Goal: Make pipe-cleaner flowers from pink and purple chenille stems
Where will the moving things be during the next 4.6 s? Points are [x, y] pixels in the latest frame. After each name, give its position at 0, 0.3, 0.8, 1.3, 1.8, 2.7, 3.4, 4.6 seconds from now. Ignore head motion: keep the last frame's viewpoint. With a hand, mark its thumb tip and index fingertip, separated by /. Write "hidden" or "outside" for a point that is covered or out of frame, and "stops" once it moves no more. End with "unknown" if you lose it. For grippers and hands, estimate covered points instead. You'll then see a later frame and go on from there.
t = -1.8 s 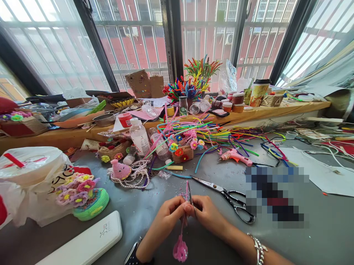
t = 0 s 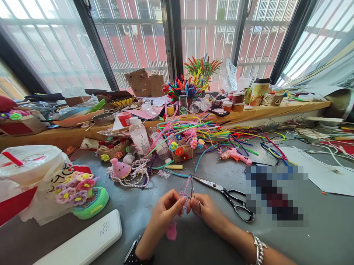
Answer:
pink pipe-cleaner flower with stem: [173, 228] [173, 231] [171, 232] [171, 232] [171, 232] [173, 235] [186, 207] [182, 210]
small metal scissors: [194, 194] [193, 195] [193, 196] [193, 196] [194, 194] [198, 188] [211, 176] [189, 204]
left hand: [187, 198]/[181, 208] [188, 200]/[182, 210] [188, 201]/[181, 210] [188, 199]/[181, 210] [187, 199]/[180, 209] [187, 199]/[186, 212] [192, 204]/[193, 210] [184, 198]/[183, 203]
right hand: [193, 199]/[190, 215] [193, 203]/[191, 217] [188, 203]/[192, 217] [191, 201]/[192, 216] [188, 199]/[195, 214] [190, 197]/[190, 207] [200, 180]/[199, 184] [190, 217]/[189, 226]

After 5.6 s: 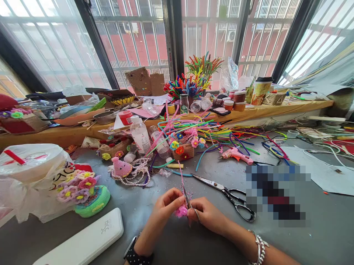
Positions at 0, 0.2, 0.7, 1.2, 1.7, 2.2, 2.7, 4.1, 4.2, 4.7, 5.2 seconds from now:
small metal scissors: [189, 202] [187, 201] [188, 200] [188, 201] [188, 201] [187, 200] [187, 200] [192, 195] [190, 196] [188, 200] [187, 199]
right hand: [190, 211]/[192, 226] [186, 210]/[194, 224] [187, 207]/[194, 226] [190, 208]/[194, 227] [190, 210]/[193, 230] [189, 208]/[191, 227] [189, 208]/[192, 225] [194, 201]/[190, 219] [193, 203]/[189, 222] [188, 210]/[190, 224] [185, 210]/[194, 223]

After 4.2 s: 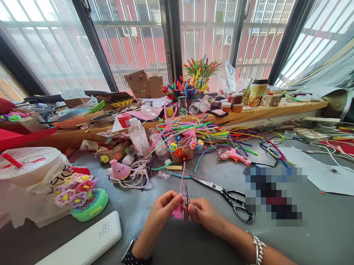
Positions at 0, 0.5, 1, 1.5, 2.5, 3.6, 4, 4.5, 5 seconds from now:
pink pipe-cleaner flower with stem: [178, 211] [179, 212] [179, 213] [179, 212] [177, 190] [174, 178] [173, 174] [181, 174] [178, 174]
small metal scissors: [188, 198] [186, 202] [185, 201] [186, 201] [195, 188] [191, 199] [190, 195] [185, 204] [184, 205]
left hand: [183, 196]/[182, 204] [183, 197]/[184, 206] [185, 198]/[184, 208] [185, 197]/[183, 208] [173, 190]/[175, 186] [184, 200]/[183, 199] [180, 197]/[182, 191] [180, 196]/[175, 179] [181, 196]/[175, 184]
right hand: [190, 205]/[188, 224] [186, 212]/[189, 227] [184, 212]/[192, 225] [184, 210]/[193, 224] [186, 199]/[189, 206] [181, 211]/[187, 214] [186, 209]/[185, 218] [184, 221]/[189, 223] [178, 219]/[195, 221]

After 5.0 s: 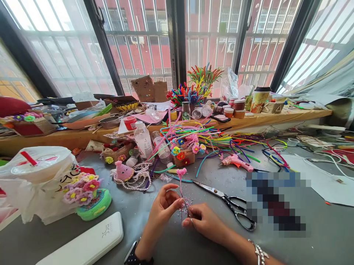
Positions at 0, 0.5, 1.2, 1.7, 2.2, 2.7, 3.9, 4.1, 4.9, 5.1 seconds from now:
pink pipe-cleaner flower with stem: [181, 177] [183, 173] [185, 173] [189, 174] [189, 175] [186, 173] [183, 175] [187, 175] stops
small metal scissors: [187, 208] [187, 203] [188, 203] [189, 203] [189, 202] [189, 202] [189, 201] stops
left hand: [184, 199]/[178, 187] [184, 200]/[181, 199] [186, 201]/[184, 206] [186, 202]/[184, 206] [188, 203]/[186, 206] [186, 201]/[185, 206] [188, 204]/[187, 208] [187, 202]/[187, 207] stops
right hand: [181, 222]/[197, 225] [181, 215]/[196, 220] [184, 215]/[196, 219] [185, 213]/[195, 219] [187, 215]/[194, 223] [185, 213]/[196, 221] [184, 209]/[195, 221] [186, 207]/[194, 221] stops

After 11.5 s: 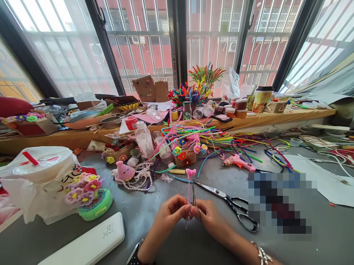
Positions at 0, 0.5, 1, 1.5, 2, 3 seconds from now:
right hand: [193, 208]/[187, 221] [189, 208]/[190, 222] [191, 209]/[194, 223] [190, 209]/[192, 222] [189, 209]/[192, 222] [185, 215]/[194, 225]

